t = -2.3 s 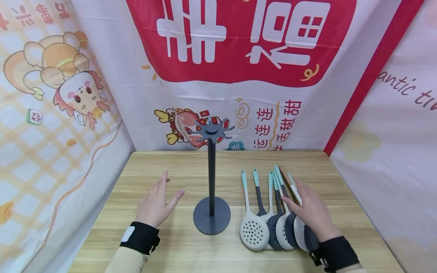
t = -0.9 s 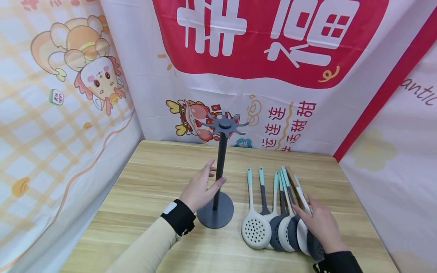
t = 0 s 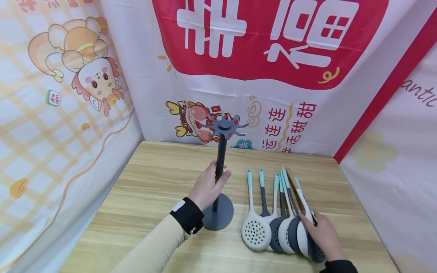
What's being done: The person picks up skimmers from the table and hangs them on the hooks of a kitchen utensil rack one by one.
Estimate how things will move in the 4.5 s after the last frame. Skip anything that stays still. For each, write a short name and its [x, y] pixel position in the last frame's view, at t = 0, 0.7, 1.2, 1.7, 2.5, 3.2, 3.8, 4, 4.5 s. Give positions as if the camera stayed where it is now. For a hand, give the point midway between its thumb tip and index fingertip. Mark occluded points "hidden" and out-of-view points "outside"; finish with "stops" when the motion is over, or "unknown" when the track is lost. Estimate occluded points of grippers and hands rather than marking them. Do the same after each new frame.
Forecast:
dark gray skimmer with teal handle: [307, 211] [307, 211] [308, 212] [308, 210] [310, 209] [311, 208] [312, 205] [309, 205] [301, 195]
right hand: [304, 211] [305, 210] [302, 208] [305, 207] [307, 209] [307, 210] [307, 210] [304, 206] [299, 196]

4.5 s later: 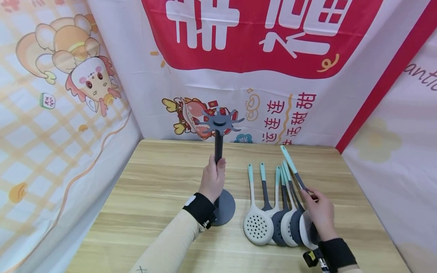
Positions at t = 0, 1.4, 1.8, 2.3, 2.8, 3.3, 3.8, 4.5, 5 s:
dark gray skimmer with teal handle: [303, 188] [290, 181] [288, 181] [284, 180] [280, 180] [278, 179] [277, 175] [274, 172] [270, 170]
right hand: [301, 189] [287, 181] [283, 181] [279, 182] [275, 184] [273, 184] [273, 181] [270, 177] [266, 175]

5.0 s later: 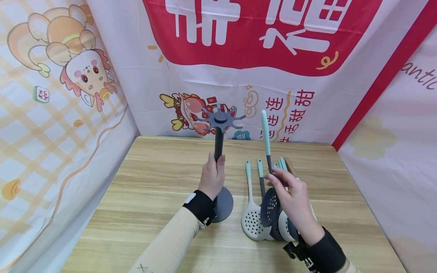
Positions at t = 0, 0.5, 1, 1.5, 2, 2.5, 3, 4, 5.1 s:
dark gray skimmer with teal handle: [270, 167] [267, 167] [265, 166] [263, 165] [263, 165] [263, 165] [261, 164] [260, 165] [257, 166]
right hand: [265, 172] [264, 173] [262, 171] [259, 170] [259, 170] [259, 169] [258, 169] [256, 171] [254, 170]

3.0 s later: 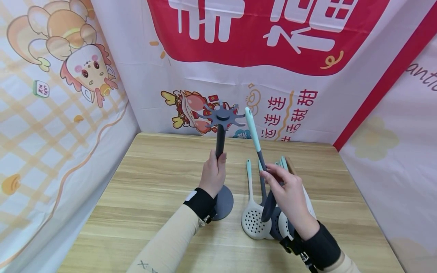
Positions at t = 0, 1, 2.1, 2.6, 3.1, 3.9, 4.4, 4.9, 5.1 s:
dark gray skimmer with teal handle: [263, 164] [262, 165] [259, 165] [259, 164] [259, 165] [255, 165] [252, 166] stops
right hand: [259, 169] [257, 170] [255, 170] [255, 170] [256, 170] [251, 170] [248, 169] stops

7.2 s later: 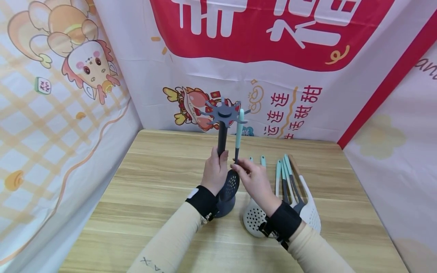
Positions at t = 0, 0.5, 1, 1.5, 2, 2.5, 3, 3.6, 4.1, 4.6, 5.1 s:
right hand: [229, 163] [232, 162] [235, 163] [246, 166] [266, 171] [286, 176] [294, 180] [298, 184] [298, 188] stops

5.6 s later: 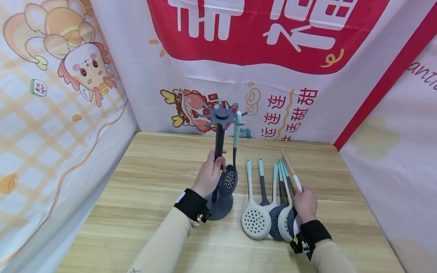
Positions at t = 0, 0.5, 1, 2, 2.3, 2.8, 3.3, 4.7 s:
white skimmer with wooden handle: [299, 187] [299, 187] [297, 187] [296, 186] [294, 184] [289, 181] [286, 177] [280, 172]
right hand: [294, 188] [294, 188] [293, 187] [292, 187] [289, 184] [285, 181] [282, 178] [274, 172]

